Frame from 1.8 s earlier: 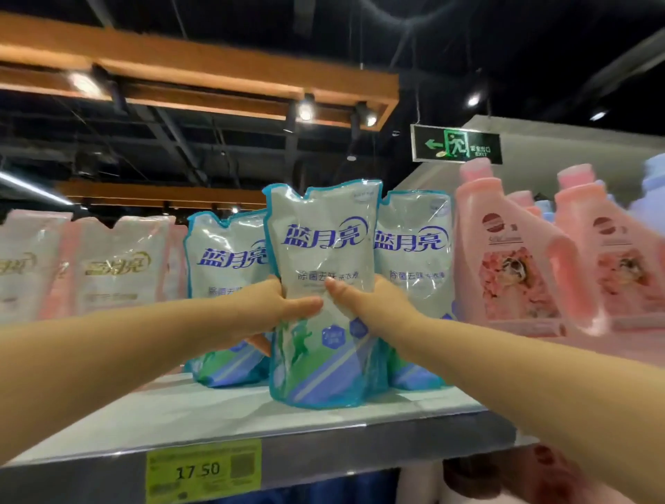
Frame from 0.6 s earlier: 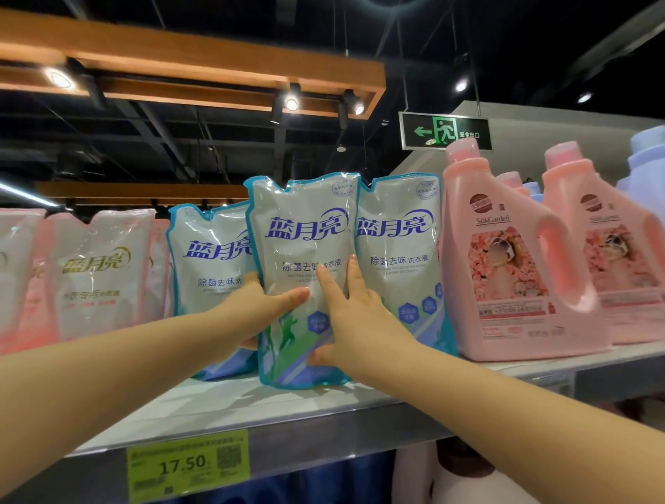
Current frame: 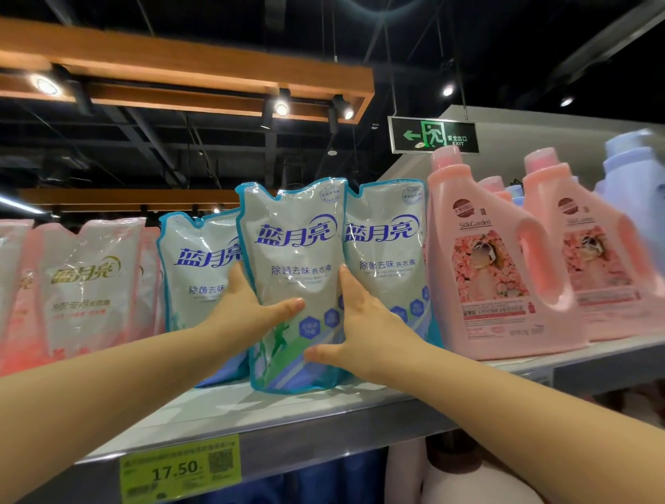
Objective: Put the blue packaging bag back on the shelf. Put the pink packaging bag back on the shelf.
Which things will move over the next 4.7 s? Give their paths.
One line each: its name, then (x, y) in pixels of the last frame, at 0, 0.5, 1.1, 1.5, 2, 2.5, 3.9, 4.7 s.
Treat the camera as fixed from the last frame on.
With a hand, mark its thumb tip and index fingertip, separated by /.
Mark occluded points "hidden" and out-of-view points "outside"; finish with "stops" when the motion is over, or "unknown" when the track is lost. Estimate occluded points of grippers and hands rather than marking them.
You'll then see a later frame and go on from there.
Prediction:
blue detergent refill pouch: (295, 287) (295, 286) (299, 284) (299, 281) (296, 269) stops
left hand: (300, 297)/(249, 257) (331, 349)/(323, 267) (333, 347)/(329, 267) (336, 345)/(322, 262) (393, 344)/(364, 267) unknown
right hand: (301, 352)/(337, 258) (317, 363)/(342, 269) (315, 360)/(340, 266) (315, 353)/(347, 270) (382, 352)/(395, 271) unknown

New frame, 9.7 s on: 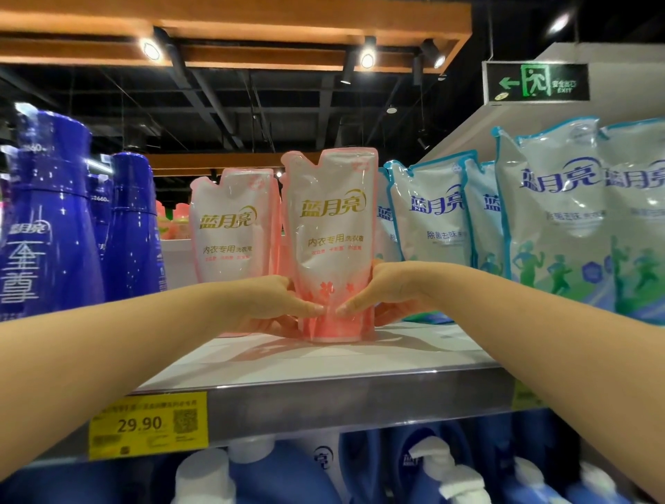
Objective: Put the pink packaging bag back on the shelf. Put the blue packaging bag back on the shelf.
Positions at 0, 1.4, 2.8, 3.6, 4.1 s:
pink detergent refill pouch: (334, 245) (341, 230) stops

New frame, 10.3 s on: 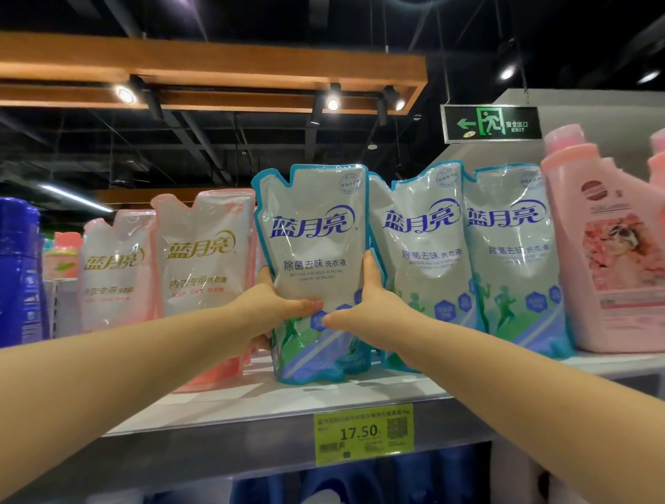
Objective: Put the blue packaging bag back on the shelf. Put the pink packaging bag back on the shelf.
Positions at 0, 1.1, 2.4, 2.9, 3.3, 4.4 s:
blue detergent refill pouch: (316, 273) (314, 277) (320, 271) (315, 272) (358, 259) (358, 259)
left hand: (322, 304)/(285, 273) (315, 303)/(283, 276) (324, 340)/(280, 282) (324, 329)/(294, 256) (477, 347)/(437, 248) unknown
right hand: (323, 316)/(369, 246) (294, 239)/(308, 193) (324, 348)/(313, 252) (323, 346)/(324, 253) (510, 349)/(496, 222) unknown

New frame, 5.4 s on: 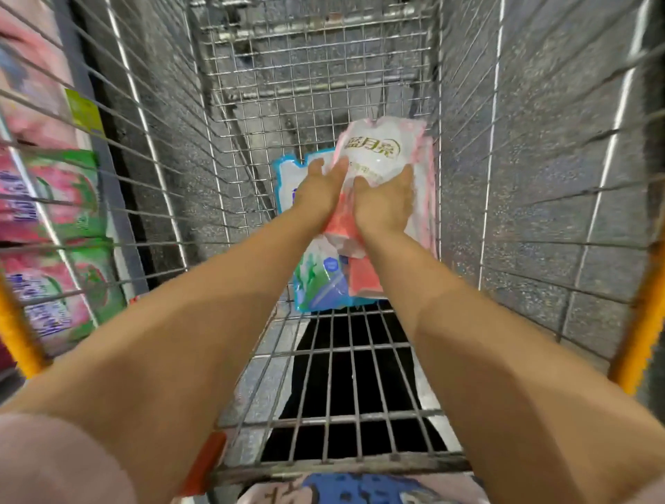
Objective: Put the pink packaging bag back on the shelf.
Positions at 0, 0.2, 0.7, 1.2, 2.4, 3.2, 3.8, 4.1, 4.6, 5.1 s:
pink detergent refill pouch: (371, 182) (371, 182) (352, 92) hidden hidden hidden hidden hidden hidden hidden
left hand: (346, 158)/(325, 163) (366, 166)/(352, 172) (336, 44)/(300, 25) unknown
right hand: (360, 176)/(410, 166) (361, 175)/(412, 164) (344, 73)/outside unknown

